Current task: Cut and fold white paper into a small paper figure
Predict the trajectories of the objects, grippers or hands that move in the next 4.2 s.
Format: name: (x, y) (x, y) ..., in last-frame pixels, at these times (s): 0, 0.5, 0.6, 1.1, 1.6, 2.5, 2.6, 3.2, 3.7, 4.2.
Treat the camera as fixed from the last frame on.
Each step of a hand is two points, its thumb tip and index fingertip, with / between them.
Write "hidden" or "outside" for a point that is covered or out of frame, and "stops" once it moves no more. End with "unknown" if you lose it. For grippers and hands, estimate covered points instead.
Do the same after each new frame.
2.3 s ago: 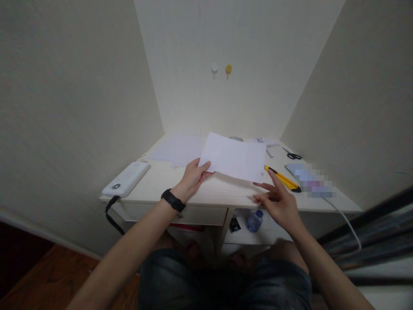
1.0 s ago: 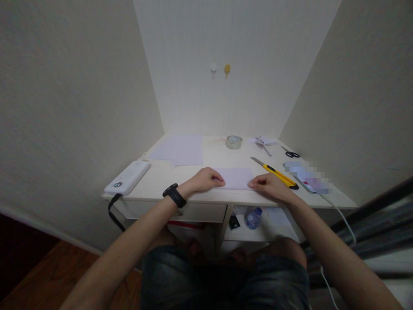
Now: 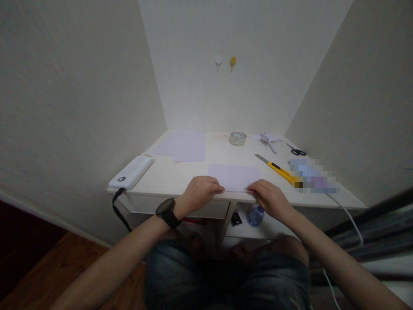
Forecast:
white paper sheet: (234, 177) (233, 177) (233, 177) (234, 177) (235, 177) (232, 177) (232, 177) (236, 167) (226, 155) (236, 163)
left hand: (219, 190)/(223, 192) (222, 189)/(222, 189) (222, 190)/(221, 189) (222, 187)/(222, 187) (220, 186)/(220, 185) (225, 201)/(228, 196) (227, 201)/(230, 194) (227, 172)/(231, 168) (225, 151)/(224, 148) (231, 155)/(230, 153)
right hand: (251, 192)/(246, 193) (249, 188)/(248, 192) (250, 188)/(249, 193) (249, 186)/(253, 192) (251, 186)/(254, 190) (250, 187)/(253, 191) (250, 188)/(253, 191) (249, 163)/(252, 165) (233, 151)/(228, 151) (236, 156)/(234, 158)

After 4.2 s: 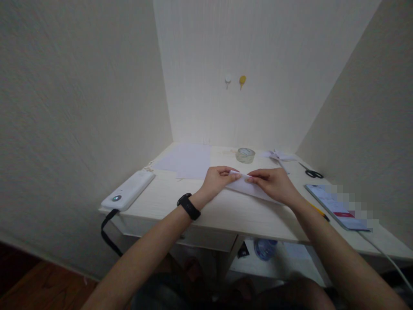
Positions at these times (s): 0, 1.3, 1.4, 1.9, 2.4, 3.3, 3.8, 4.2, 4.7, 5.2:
white paper sheet: (248, 187) (261, 207) (261, 208) (261, 210) (259, 209) (250, 208) (245, 214) (254, 219) (255, 222) (251, 222)
left hand: (243, 177)/(241, 175) (249, 171)/(246, 164) (249, 171)/(246, 164) (245, 170)/(245, 164) (249, 174)/(244, 167) (240, 175)/(234, 168) (240, 169)/(234, 169) (237, 169)/(232, 169) (238, 184)/(238, 183) (235, 185)/(233, 184)
right hand: (248, 178)/(245, 179) (247, 169)/(249, 170) (248, 169)/(249, 170) (246, 171)/(248, 170) (246, 169)/(249, 172) (247, 179)/(246, 179) (248, 184)/(245, 182) (249, 184)/(248, 185) (247, 191)/(249, 193) (252, 195)/(256, 198)

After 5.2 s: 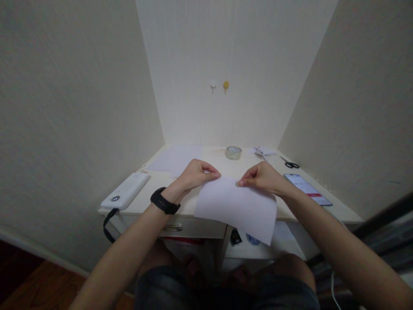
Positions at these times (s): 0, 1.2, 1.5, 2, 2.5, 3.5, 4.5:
white paper sheet: (236, 206) (233, 209) (230, 216) (224, 216) (222, 214) (232, 189) (232, 185)
left hand: (222, 176)/(220, 177) (217, 171)/(218, 167) (235, 188)/(237, 190) (236, 196)/(238, 194) (239, 197)/(238, 197) (214, 171)/(214, 173) (239, 219)/(241, 201)
right hand: (236, 184)/(240, 187) (244, 192)/(250, 196) (241, 194)/(246, 198) (245, 201)/(251, 203) (246, 204)/(250, 206) (255, 170)/(257, 176) (251, 214)/(242, 201)

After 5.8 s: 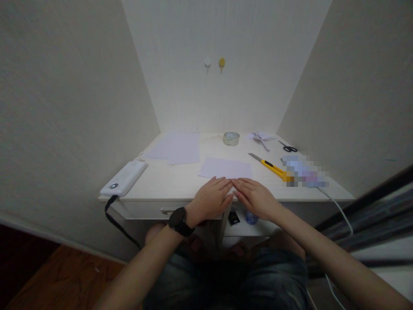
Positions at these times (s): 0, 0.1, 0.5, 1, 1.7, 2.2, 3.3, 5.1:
white paper sheet: (225, 170) (226, 170) (229, 171) (226, 171) (221, 168) (220, 173) (221, 168) (217, 162)
left hand: (233, 196)/(235, 185) (230, 195)/(232, 184) (209, 187)/(213, 181) (230, 191)/(233, 185) (235, 186)/(234, 186) (218, 197)/(222, 194) (227, 191)/(227, 180) (217, 188)/(220, 177)
right hand: (237, 193)/(231, 182) (236, 192)/(230, 183) (243, 190)/(234, 184) (244, 187)/(236, 185) (243, 183)/(237, 180) (243, 184)/(238, 181) (236, 182)/(234, 180) unknown

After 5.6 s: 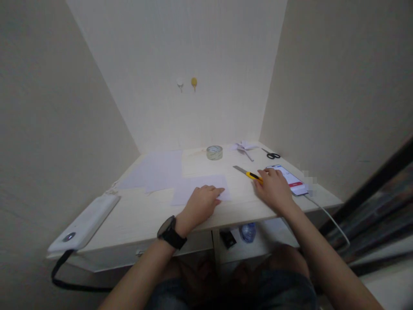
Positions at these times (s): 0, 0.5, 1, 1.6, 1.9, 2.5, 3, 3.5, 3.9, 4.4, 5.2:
yellow utility knife: (254, 177) (246, 184) (245, 188) (245, 191) stops
left hand: (219, 200)/(224, 191) (220, 194)/(225, 196) (225, 200)/(230, 191) (227, 203)/(231, 189) (228, 203)/(232, 190) unknown
right hand: (256, 179)/(258, 176) (249, 184)/(244, 181) (246, 189)/(238, 185) (241, 191)/(236, 188) (239, 191)/(236, 188) (239, 191)/(234, 187) (239, 192)/(234, 188) (241, 193)/(236, 189) (243, 194)/(237, 190) (243, 191)/(238, 188) (244, 193)/(239, 191)

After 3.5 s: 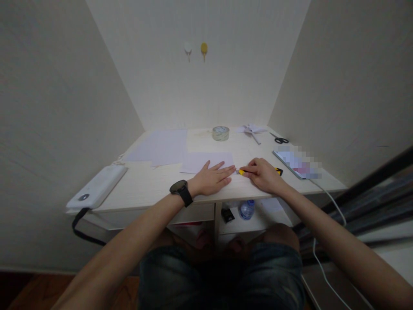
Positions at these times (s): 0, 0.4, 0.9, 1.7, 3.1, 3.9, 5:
white paper sheet: (206, 162) (206, 162) (206, 162) hidden (209, 167) (210, 168) (212, 168)
yellow utility knife: (250, 172) (251, 172) (251, 170) (251, 171) (240, 171) (237, 170) (243, 171)
right hand: (244, 172)/(239, 169) (246, 173)/(240, 170) (246, 171)/(240, 168) (247, 172)/(242, 171) (236, 176)/(230, 171) (239, 173)/(228, 173) (242, 174)/(235, 174)

